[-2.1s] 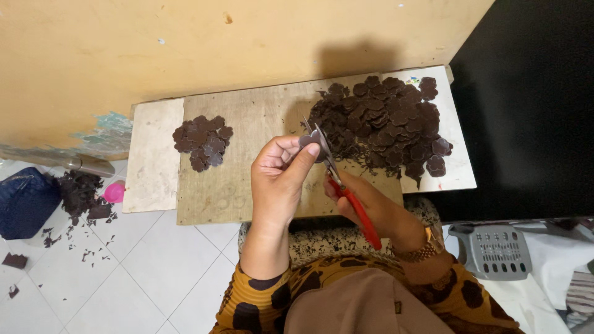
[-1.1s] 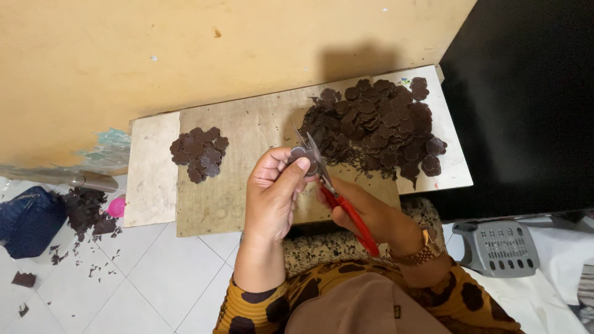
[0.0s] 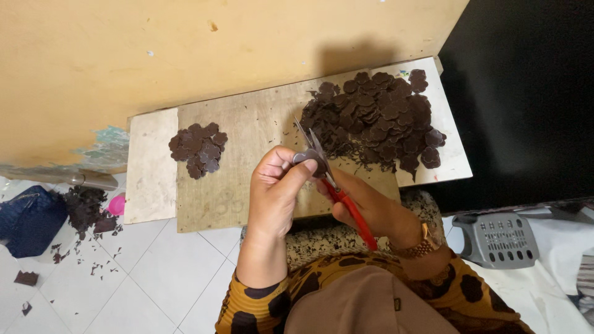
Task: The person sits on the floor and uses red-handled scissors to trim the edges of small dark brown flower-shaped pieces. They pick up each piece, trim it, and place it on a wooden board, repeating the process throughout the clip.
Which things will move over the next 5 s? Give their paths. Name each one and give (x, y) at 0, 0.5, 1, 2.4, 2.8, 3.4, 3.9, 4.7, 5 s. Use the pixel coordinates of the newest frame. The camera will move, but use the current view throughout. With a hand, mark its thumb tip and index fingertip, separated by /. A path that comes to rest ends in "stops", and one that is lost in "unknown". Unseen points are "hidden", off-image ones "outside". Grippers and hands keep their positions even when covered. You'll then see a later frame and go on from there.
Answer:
dark brown flower-shaped piece: (310, 163) (312, 158) (306, 160) (299, 160) (297, 157) (295, 153) (296, 152) stops
left hand: (308, 165)/(304, 166) (309, 160)/(301, 164) (304, 160)/(301, 159) (304, 158)/(304, 157) (305, 158)/(303, 155) (301, 155)/(295, 144) (304, 156)/(298, 141) (305, 153)/(297, 137) (303, 153)/(298, 133)
right hand: (338, 211)/(316, 190) (327, 200)/(312, 165) (325, 201)/(318, 189) (329, 203)/(330, 202) stops

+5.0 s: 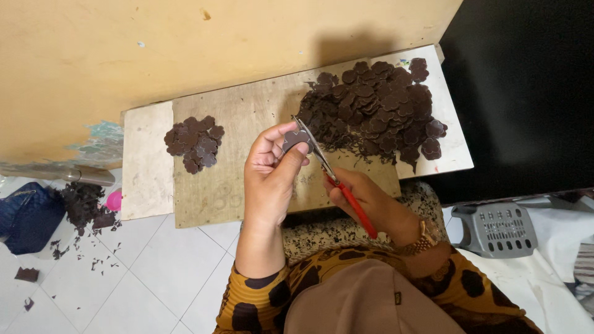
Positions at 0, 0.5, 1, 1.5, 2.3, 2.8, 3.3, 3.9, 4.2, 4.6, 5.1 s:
dark brown flower-shaped piece: (297, 143) (298, 150) (299, 151) (298, 150) (306, 154) (313, 157) (314, 154) (306, 155) (301, 156) (300, 157) (297, 152)
left hand: (301, 146)/(295, 125) (303, 159)/(285, 120) (303, 158)/(286, 121) (301, 156)/(287, 125) (305, 153)/(306, 150) (310, 156)/(306, 156) (312, 151)/(308, 153) (305, 151)/(304, 147) (301, 150)/(303, 148) stops
right hand: (331, 193)/(333, 195) (330, 205)/(330, 196) (337, 204)/(334, 197) (333, 199)/(336, 199) (336, 203)/(329, 195) (337, 197)/(331, 196) (328, 192)/(325, 188) (326, 193)/(328, 194) stops

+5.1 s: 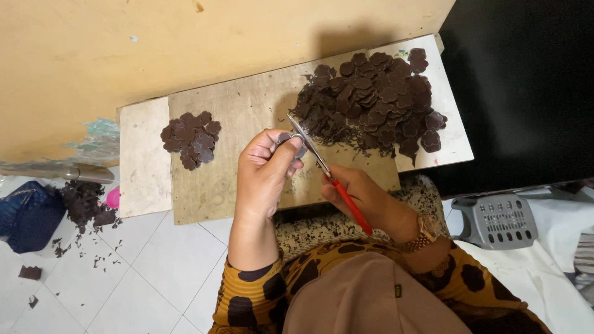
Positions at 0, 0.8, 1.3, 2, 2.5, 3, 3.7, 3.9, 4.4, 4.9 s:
red-handled scissors: (330, 176) (331, 178) (334, 180) (335, 180) (338, 173) (335, 174) (333, 179) (334, 179) (337, 175) (374, 136)
dark brown flower-shaped piece: (292, 146) (294, 150) (291, 149) (290, 148) (300, 139) (300, 138) (296, 143) (297, 143) (298, 141) (311, 161)
left hand: (295, 140)/(296, 143) (299, 144)/(300, 150) (299, 147)/(298, 147) (302, 149)/(299, 146) (281, 151)/(289, 119) (298, 151)/(300, 131) (299, 147)/(303, 146) (300, 146)/(304, 145) (301, 149)/(301, 142) (312, 165)/(303, 172)
right hand: (325, 191)/(330, 193) (326, 192)/(328, 193) (329, 194)/(333, 197) (331, 193)/(335, 197) (332, 186)/(334, 186) (329, 189)/(331, 187) (327, 191)/(328, 193) (328, 191)/(328, 192) (335, 190)/(332, 190) (326, 169)/(343, 169)

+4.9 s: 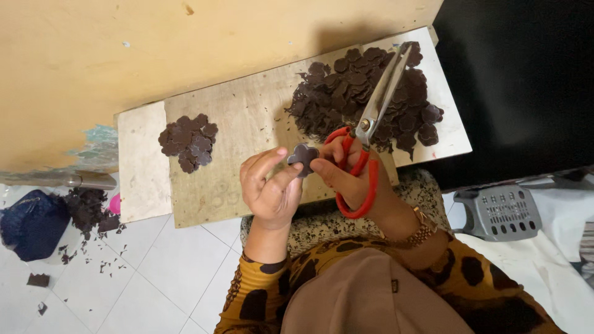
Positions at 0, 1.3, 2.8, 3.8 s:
red-handled scissors: (366, 132) (354, 140) (324, 167) (319, 177)
dark brown flower-shaped piece: (303, 160) (290, 164) (277, 148) (281, 145)
left hand: (305, 163)/(295, 171) (285, 162)/(282, 173) (279, 151)/(278, 148) (283, 151)/(279, 150)
right hand: (319, 167)/(336, 167) (309, 170)/(319, 170) (309, 191)/(316, 176) (312, 191)/(313, 191)

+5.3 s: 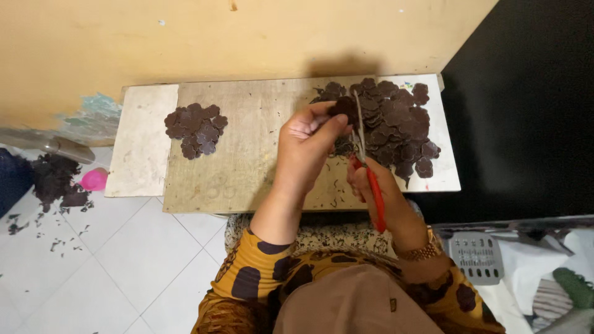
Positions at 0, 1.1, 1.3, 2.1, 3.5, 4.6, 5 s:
red-handled scissors: (364, 162) (352, 171) (352, 172) (345, 172) (343, 174) (354, 174) (358, 174)
dark brown flower-shaped piece: (344, 110) (328, 125) (328, 127) (320, 128) (317, 133) (337, 147) (343, 149)
left hand: (340, 121)/(338, 109) (328, 133)/(326, 120) (328, 134)/(325, 117) (322, 136)/(309, 114) (319, 140)/(305, 123) (334, 146)/(331, 142) (339, 150)/(335, 150)
right hand: (359, 167)/(349, 180) (346, 177)/(343, 188) (349, 180)/(345, 189) (341, 182)/(340, 191) (338, 186)/(335, 188) (362, 191)/(336, 185) (361, 189)/(342, 182)

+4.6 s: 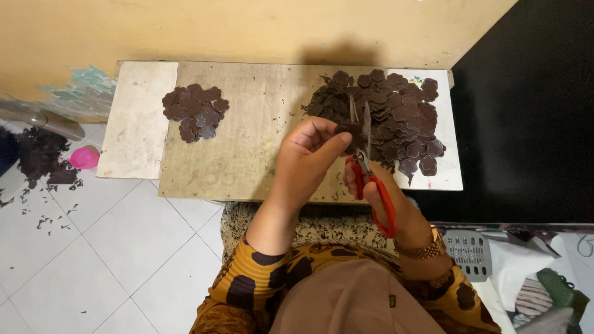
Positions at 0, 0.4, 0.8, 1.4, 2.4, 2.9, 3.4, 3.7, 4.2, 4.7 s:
red-handled scissors: (366, 167) (369, 167) (366, 166) (360, 169) (342, 169) (339, 170) (340, 169) (340, 170) stops
dark brown flower-shaped piece: (349, 137) (356, 140) (351, 139) (336, 139) (315, 127) (312, 133) (313, 132) (312, 132) (308, 132) (313, 128)
left hand: (346, 137)/(342, 132) (352, 140)/(347, 141) (347, 140)/(340, 140) (334, 137)/(336, 133) (318, 132)/(318, 126) (312, 133)/(312, 136) (313, 134)/(313, 137) (313, 133)/(313, 136) (313, 136)/(313, 126) (317, 133)/(315, 124)
right hand: (375, 185)/(345, 177) (373, 183)/(350, 174) (365, 182)/(349, 179) (354, 186)/(344, 186) (340, 182)/(331, 184) (334, 183)/(329, 186) (339, 182)/(329, 185) (339, 182)/(332, 187) (332, 189)/(328, 190) (330, 188)/(325, 187)

